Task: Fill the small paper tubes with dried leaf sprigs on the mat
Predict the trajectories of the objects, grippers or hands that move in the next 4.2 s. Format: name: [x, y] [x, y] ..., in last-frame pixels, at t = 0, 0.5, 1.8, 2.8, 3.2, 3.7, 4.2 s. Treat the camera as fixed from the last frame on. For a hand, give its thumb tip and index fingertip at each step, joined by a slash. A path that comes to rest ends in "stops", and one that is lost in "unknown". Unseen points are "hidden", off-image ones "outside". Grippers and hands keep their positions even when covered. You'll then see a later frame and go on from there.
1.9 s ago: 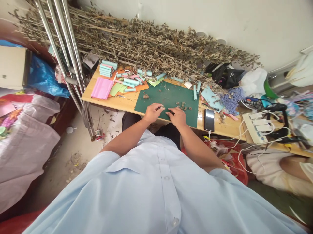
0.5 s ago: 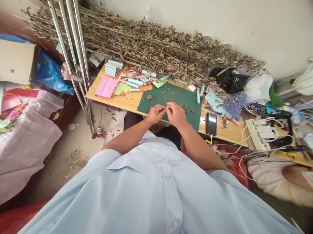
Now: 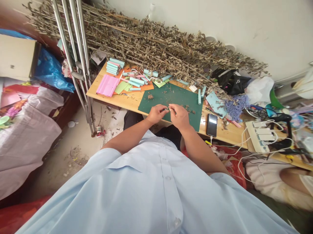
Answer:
thin tamping stick: [173, 110] [171, 113] [190, 117] [172, 110] [172, 110] [172, 110] [172, 115]
right hand: [171, 109]/[167, 105] [170, 111]/[166, 110] [186, 116]/[185, 116] [168, 110]/[168, 111] [168, 110]/[168, 111] [169, 111]/[169, 111] [170, 114]/[166, 113]

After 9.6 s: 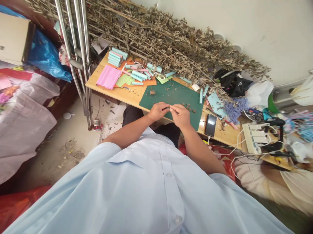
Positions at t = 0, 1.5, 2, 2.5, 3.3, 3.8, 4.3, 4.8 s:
thin tamping stick: [174, 110] [177, 108] [172, 110] [172, 110] [174, 110] [172, 110] [172, 110] [185, 113]
right hand: [172, 109]/[168, 106] [174, 108]/[171, 107] [170, 111]/[167, 108] [171, 111]/[167, 108] [174, 112]/[171, 104] [171, 112]/[167, 110] [172, 110]/[167, 108] [182, 112]/[180, 110]

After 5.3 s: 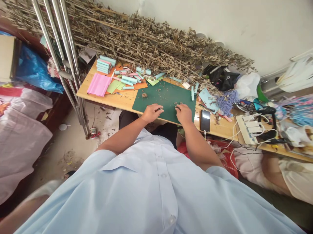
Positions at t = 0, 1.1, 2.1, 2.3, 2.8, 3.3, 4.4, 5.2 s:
thin tamping stick: [179, 109] [176, 113] [184, 112] [183, 112] [182, 113] [183, 113] [182, 115] [183, 116]
right hand: [177, 109]/[175, 106] [174, 112]/[171, 111] [180, 108]/[180, 110] [181, 107]/[181, 111] [179, 111]/[182, 111] [181, 112]/[184, 112] [181, 111]/[184, 112] [182, 113]/[186, 113]

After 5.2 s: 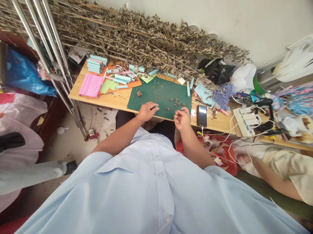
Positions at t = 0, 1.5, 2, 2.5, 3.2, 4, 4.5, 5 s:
thin tamping stick: [179, 113] [162, 106] [161, 106] [160, 106] [162, 112] stops
right hand: [178, 109]/[182, 110] [160, 106]/[159, 106] [158, 107]/[158, 107] [158, 107]/[157, 107] [159, 111]/[156, 110] stops

